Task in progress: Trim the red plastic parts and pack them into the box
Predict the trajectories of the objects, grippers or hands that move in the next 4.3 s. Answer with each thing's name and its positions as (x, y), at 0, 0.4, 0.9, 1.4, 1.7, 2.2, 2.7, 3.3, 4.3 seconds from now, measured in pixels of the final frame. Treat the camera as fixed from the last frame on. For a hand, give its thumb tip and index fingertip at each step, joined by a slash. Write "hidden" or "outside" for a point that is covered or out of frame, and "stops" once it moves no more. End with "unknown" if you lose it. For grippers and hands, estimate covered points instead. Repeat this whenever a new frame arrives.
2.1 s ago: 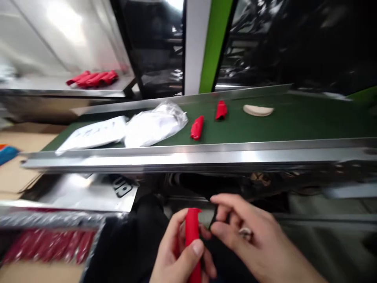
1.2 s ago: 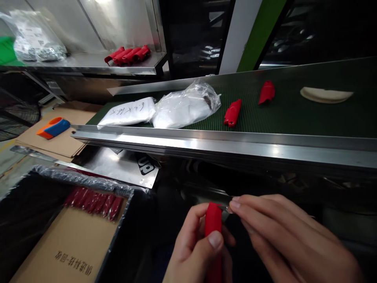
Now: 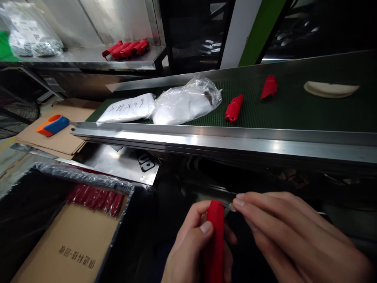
red plastic part: (215, 240) (213, 238) (203, 225) (215, 223) (225, 225) (214, 226) (216, 226) (221, 235) (223, 266)
trimming knife with cream handle: (231, 208) (227, 210) (246, 229) (273, 256) (286, 203) (235, 199) (260, 206) (244, 210) (263, 218)
left hand: (211, 219)/(223, 213) (207, 212)/(220, 207) (199, 192)/(210, 185) (213, 192)/(218, 183) (248, 230)/(234, 212) (236, 222)/(223, 205) (242, 225)/(223, 207) (233, 231)/(237, 219) (211, 229)/(246, 258)
right hand: (261, 223)/(236, 208) (258, 228)/(231, 217) unknown

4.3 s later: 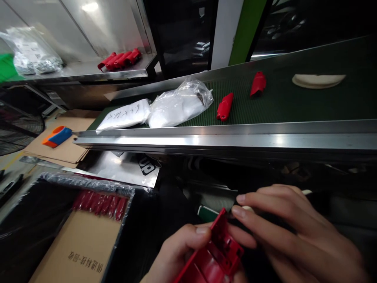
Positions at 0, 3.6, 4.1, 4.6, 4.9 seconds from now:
red plastic part: (212, 255) hidden hidden (137, 182) (151, 189)
trimming knife with cream handle: (247, 209) (226, 140) (238, 140) stops
small clear plastic bag: hidden hidden (171, 118) (163, 130) (170, 180)
right hand: (261, 223)/(236, 215) (225, 142)/(210, 134) (169, 120)/(173, 118) (160, 127)/(172, 137) (172, 174)/(182, 186)

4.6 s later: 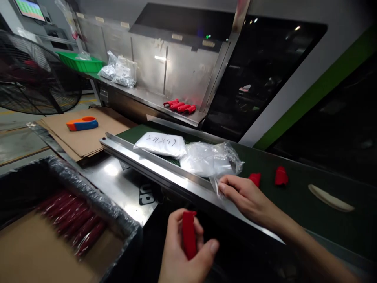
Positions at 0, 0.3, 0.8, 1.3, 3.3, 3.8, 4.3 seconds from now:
red plastic part: (189, 234) (190, 246) (235, 257) outside (94, 238) hidden hidden
small clear plastic bag: (217, 186) (216, 247) (225, 282) (221, 263) (94, 238) hidden hidden
small clear plastic bag: hidden hidden hidden hidden hidden (227, 167) (208, 165)
left hand: (220, 239)/(193, 216) (209, 245)/(196, 233) (209, 274)/(207, 236) (216, 257)/(214, 261) (116, 245)/(115, 239) (107, 235)/(115, 236) unknown
right hand: (217, 183)/(221, 195) (224, 242)/(228, 261) (260, 280)/(252, 272) outside unknown

